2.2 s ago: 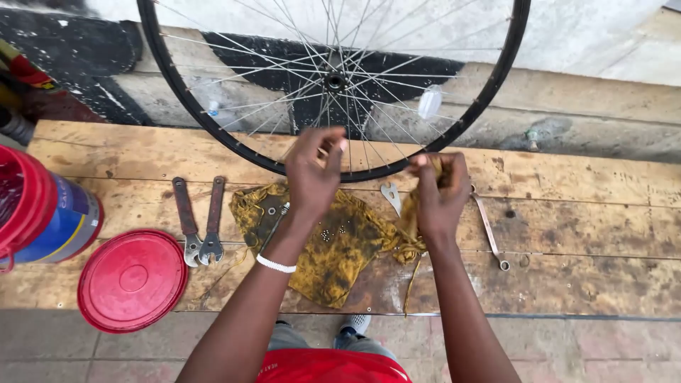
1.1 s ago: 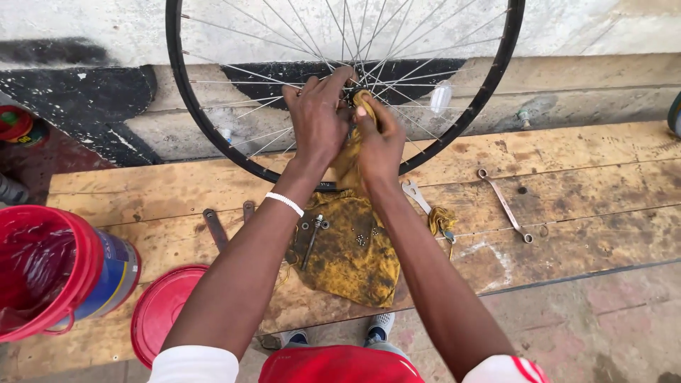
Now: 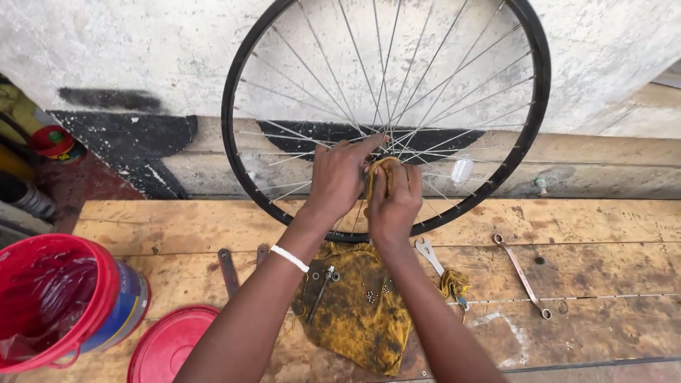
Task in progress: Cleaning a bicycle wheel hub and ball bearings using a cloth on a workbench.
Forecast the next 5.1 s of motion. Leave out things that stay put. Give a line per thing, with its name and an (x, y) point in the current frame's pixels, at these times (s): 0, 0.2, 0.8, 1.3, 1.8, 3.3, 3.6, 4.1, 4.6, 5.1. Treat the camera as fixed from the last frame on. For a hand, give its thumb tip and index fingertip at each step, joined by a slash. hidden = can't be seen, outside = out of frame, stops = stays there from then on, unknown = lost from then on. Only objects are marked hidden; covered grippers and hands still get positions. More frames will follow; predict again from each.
yellow wiping rag: (379, 176) (370, 176) (377, 181) (375, 199) (380, 195) (376, 214) (379, 212) (382, 201) (378, 190) (385, 166)
right hand: (381, 167)/(383, 164) (383, 164)/(383, 161) (387, 166)/(387, 164) (391, 172)/(393, 165) (397, 165)/(386, 169) (391, 177)/(393, 174) (396, 187)/(409, 194) (391, 173)/(400, 168) (387, 176)/(390, 159) (364, 198)/(386, 164)

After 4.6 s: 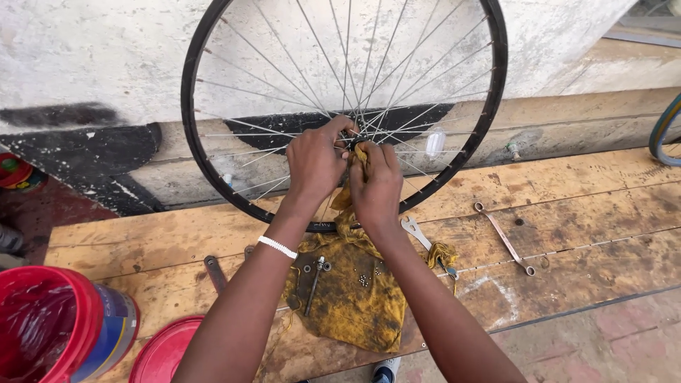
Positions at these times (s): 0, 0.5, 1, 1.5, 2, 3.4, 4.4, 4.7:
yellow wiping rag: (353, 176) (357, 151) (354, 182) (357, 153) (342, 185) (344, 167) (347, 143) (366, 147)
right hand: (361, 160)/(361, 143) (341, 186)/(358, 148) (362, 163)/(359, 143) (345, 188)/(362, 148) (352, 180)/(361, 151) (355, 159)/(362, 148) (359, 143)/(349, 139) (376, 147)/(369, 139)

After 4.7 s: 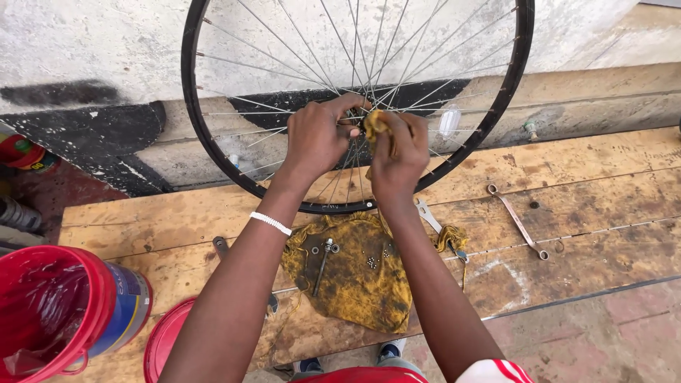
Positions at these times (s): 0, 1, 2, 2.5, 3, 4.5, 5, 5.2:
yellow wiping rag: (377, 126) (363, 113) (384, 163) (372, 133) (359, 153) (403, 139) (398, 142) (400, 144)
left hand: (357, 130)/(366, 104) (357, 129)/(364, 107) (360, 127)/(366, 109) (356, 126)/(367, 106) (355, 120)/(366, 102) (374, 140)/(364, 102) (373, 138)/(361, 90) (374, 139)/(362, 90)
right hand: (387, 125)/(380, 116) (375, 114)/(365, 108) (404, 144)/(390, 152) (372, 145)/(370, 131) (370, 134)/(371, 127) (381, 121)/(380, 113) (378, 121)/(373, 96) (379, 113)/(377, 98)

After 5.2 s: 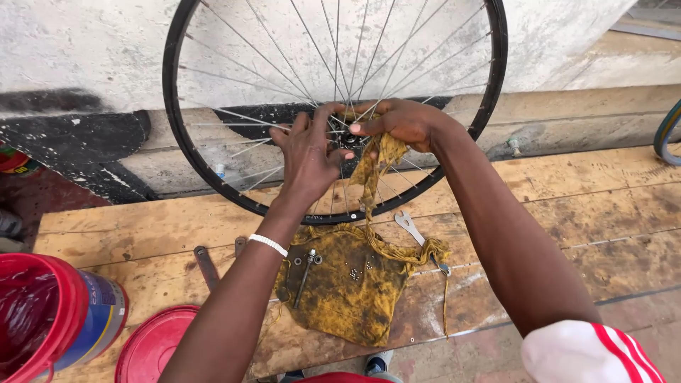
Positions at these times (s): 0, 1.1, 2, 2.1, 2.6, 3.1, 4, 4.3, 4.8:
black spoked bicycle wheel: (340, 112) (344, 110) (346, 109) (344, 110) (342, 107) (331, 112) (323, 106) (328, 106) (322, 106)
yellow wiping rag: (377, 157) (374, 156) (376, 147) (375, 149) (392, 159) (403, 178) (351, 164) (349, 162) (340, 141)
left hand: (350, 153)/(338, 105) (354, 154)/(339, 103) (354, 153)/(335, 93) (353, 154)/(332, 94) (360, 153)/(337, 134) (349, 156)/(318, 152) (300, 128)/(304, 134) (303, 123)/(308, 131) (299, 121)/(306, 133)
right hand: (355, 128)/(355, 112) (358, 135)/(365, 122) (361, 124)/(352, 108) (365, 120)/(378, 107) (414, 160)/(403, 160) (414, 159)/(412, 165) (338, 147)/(343, 110) (339, 136)/(339, 119) (330, 149)/(333, 121)

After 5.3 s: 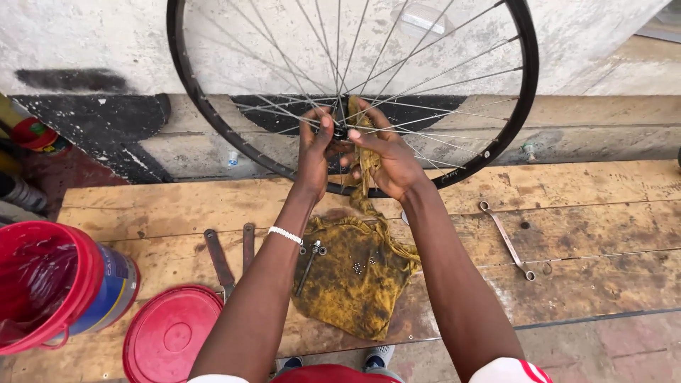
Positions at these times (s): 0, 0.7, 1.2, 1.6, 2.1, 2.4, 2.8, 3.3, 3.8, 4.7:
black spoked bicycle wheel: (345, 102) (343, 107) (356, 111) (350, 108) (350, 109) (350, 115) (347, 108) (355, 105) (344, 107) (355, 102)
yellow wiping rag: (363, 149) (353, 175) (372, 169) (358, 163) (361, 164) (360, 170) (360, 158) (369, 160) (361, 162) (370, 160)
left hand: (320, 118)/(324, 111) (324, 128)/(327, 118) (338, 137)/(341, 120) (327, 132)/(331, 123) (319, 125)/(332, 140) (332, 132)/(335, 142) (325, 129)/(333, 139) (341, 137)/(345, 156) (333, 141)/(343, 155) (345, 138)/(350, 148)
right hand: (350, 136)/(356, 101) (343, 133)/(335, 112) (356, 144)/(358, 134) (345, 136)/(343, 131) (347, 134)/(353, 137) (348, 145)/(355, 134) (346, 140)/(349, 139) (362, 146)/(370, 117) (349, 147)/(348, 116) (351, 145)/(359, 124)

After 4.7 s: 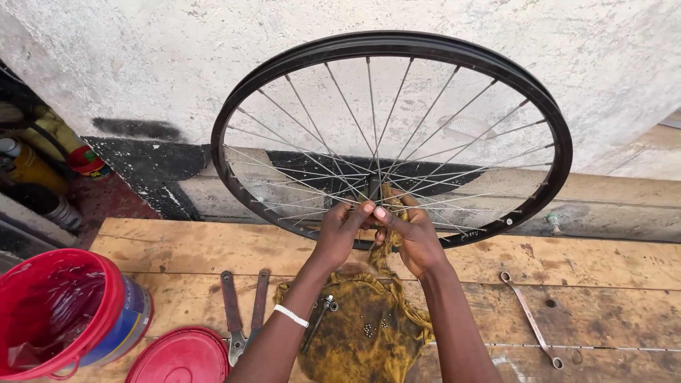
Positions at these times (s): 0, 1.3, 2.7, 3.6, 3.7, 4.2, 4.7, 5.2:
black spoked bicycle wheel: (381, 170) (370, 180) (385, 179) (386, 178) (386, 177) (383, 171) (382, 174) (385, 180)
yellow wiping rag: (390, 226) (389, 237) (396, 250) (395, 246) (386, 247) (390, 223) (393, 219) (387, 227)
left hand: (369, 202)/(373, 210) (365, 211)/(358, 195) (380, 199)/(384, 213) (384, 195)/(385, 210) (381, 194)/(382, 208) (378, 191)/(378, 207) (380, 195)/(379, 211) (384, 201)/(381, 218)
right hand: (374, 210)/(383, 190) (377, 214)/(369, 192) (402, 244)/(413, 231) (394, 212)/(403, 211) (405, 212)/(400, 207) (389, 207)/(391, 205) (389, 206)/(393, 202) (387, 217)/(389, 207)

